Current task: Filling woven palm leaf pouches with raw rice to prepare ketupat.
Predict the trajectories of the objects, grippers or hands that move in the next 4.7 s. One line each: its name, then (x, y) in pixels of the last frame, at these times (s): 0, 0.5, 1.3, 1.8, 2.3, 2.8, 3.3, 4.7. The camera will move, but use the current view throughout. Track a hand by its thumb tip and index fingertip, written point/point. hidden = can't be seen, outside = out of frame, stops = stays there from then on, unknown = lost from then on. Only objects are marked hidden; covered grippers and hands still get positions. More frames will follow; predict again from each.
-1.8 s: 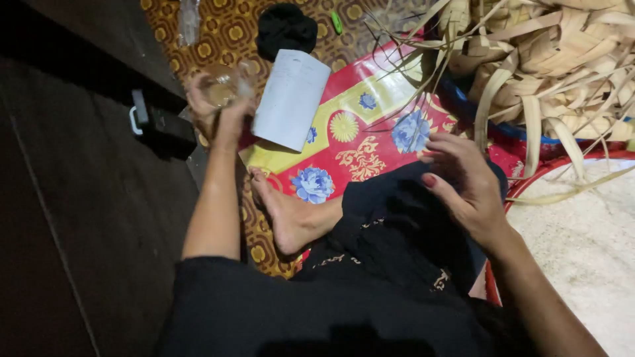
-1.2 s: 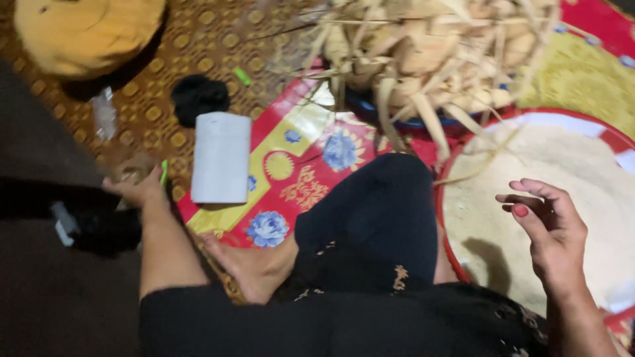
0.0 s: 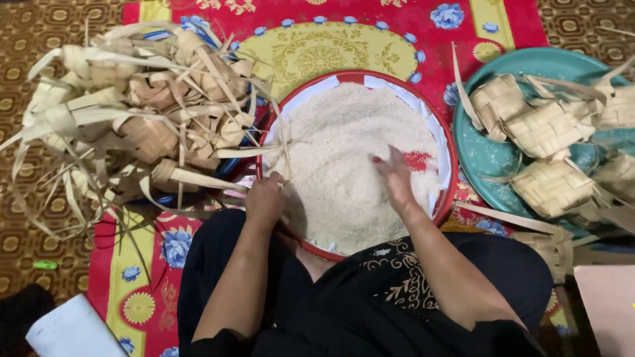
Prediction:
woven palm leaf pouch: (543, 130) (543, 130) (492, 116) (335, 166) (347, 183) (336, 175) stops
left hand: (281, 195)/(279, 185) (239, 176)/(236, 162) (286, 180)/(283, 170) (321, 170)/(324, 145) (340, 203)/(334, 157) (371, 187)/(325, 152) (354, 196)/(335, 151) (347, 196)/(333, 158)
right hand: (377, 161)/(387, 146) (465, 141)/(467, 127) (454, 140)/(527, 96) (367, 197)/(333, 155) (357, 191)/(356, 154) (340, 197)/(342, 157) (348, 176)/(352, 168) (332, 209)/(331, 163)

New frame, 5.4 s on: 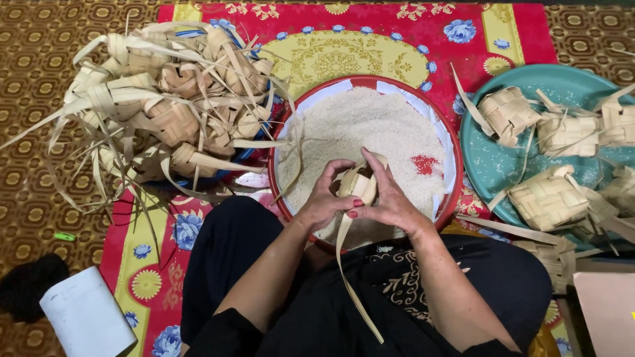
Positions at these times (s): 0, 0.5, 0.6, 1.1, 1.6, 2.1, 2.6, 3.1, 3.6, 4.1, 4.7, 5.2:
woven palm leaf pouch: (359, 184) (366, 180) (372, 176) (374, 174) (377, 171) stops
left hand: (364, 201)/(352, 162) (366, 194)/(355, 162) (369, 196)/(361, 166) (350, 202)/(342, 168) (355, 166)/(342, 151) (336, 182)/(323, 175) (346, 175)/(339, 164) (344, 174)/(334, 151) (333, 162)/(332, 161) (335, 161)/(323, 153) (333, 166)/(329, 162) (331, 162)/(319, 158)
right hand: (346, 219)/(363, 150) (351, 205)/(363, 152) (365, 199)/(362, 151) (369, 194)/(357, 155) (374, 196)/(360, 149) (366, 195)/(359, 153) stops

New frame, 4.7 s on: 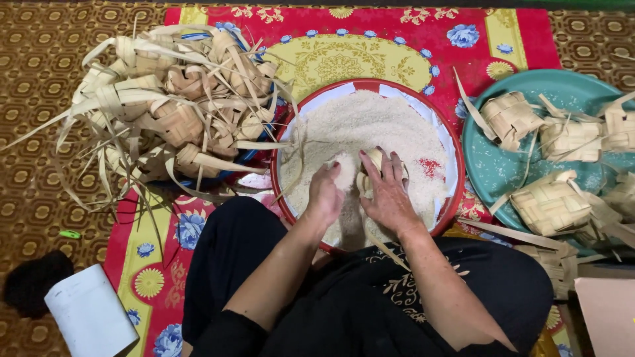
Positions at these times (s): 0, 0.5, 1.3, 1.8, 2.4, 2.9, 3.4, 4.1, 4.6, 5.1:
left hand: (335, 169)/(331, 165) (333, 166)/(321, 162) (346, 168)/(348, 159) (336, 173)/(320, 171) (353, 167)/(356, 157) (342, 169)/(328, 173) (335, 162)/(342, 155) (351, 175)/(332, 174) (344, 163)/(352, 158) (335, 177)/(318, 171)

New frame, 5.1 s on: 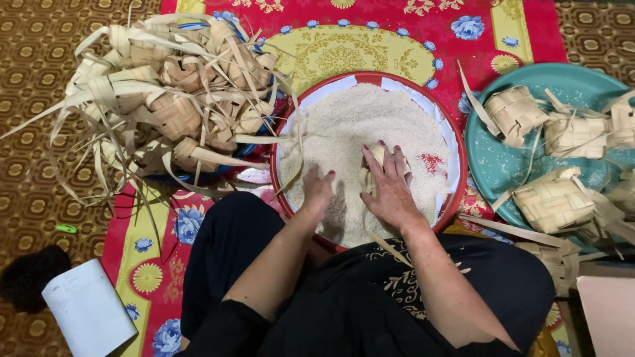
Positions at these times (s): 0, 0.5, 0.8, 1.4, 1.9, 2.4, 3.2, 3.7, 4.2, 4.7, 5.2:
left hand: (334, 173)/(318, 166) (329, 159)/(339, 157) (347, 157)/(357, 145) (353, 178)/(335, 177) (343, 157)/(358, 149) (351, 175)/(330, 159) (356, 157)/(358, 145) (357, 174)/(343, 172) (338, 154)/(349, 147) (347, 161)/(324, 155) (336, 163)/(343, 163)

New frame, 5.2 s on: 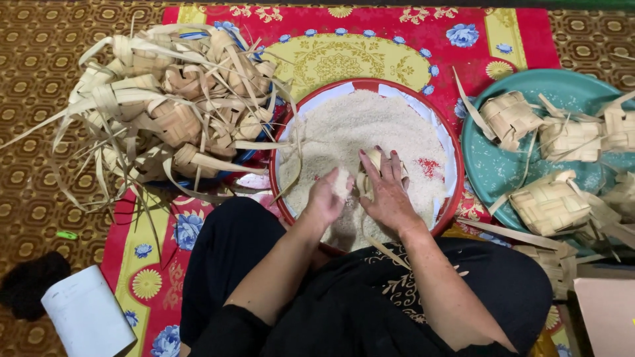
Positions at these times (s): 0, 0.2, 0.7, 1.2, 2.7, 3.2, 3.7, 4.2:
left hand: (334, 168)/(340, 168) (337, 161)/(344, 152) (344, 176)/(322, 163) (336, 168)/(344, 167) (325, 155)/(337, 150) (348, 151)/(348, 139) (340, 170)/(343, 175) (326, 155)/(342, 146)

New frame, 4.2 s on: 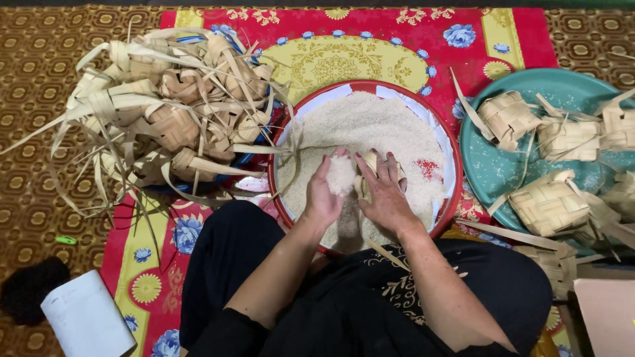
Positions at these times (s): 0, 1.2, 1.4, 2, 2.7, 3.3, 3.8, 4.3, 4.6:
left hand: (322, 157)/(338, 147) (325, 158)/(339, 151) (345, 163)/(350, 150) (346, 177)/(337, 180) (344, 158)/(343, 148) (328, 170)/(343, 172) (351, 161)/(351, 151) (344, 174)/(338, 174) (326, 158)/(338, 154)

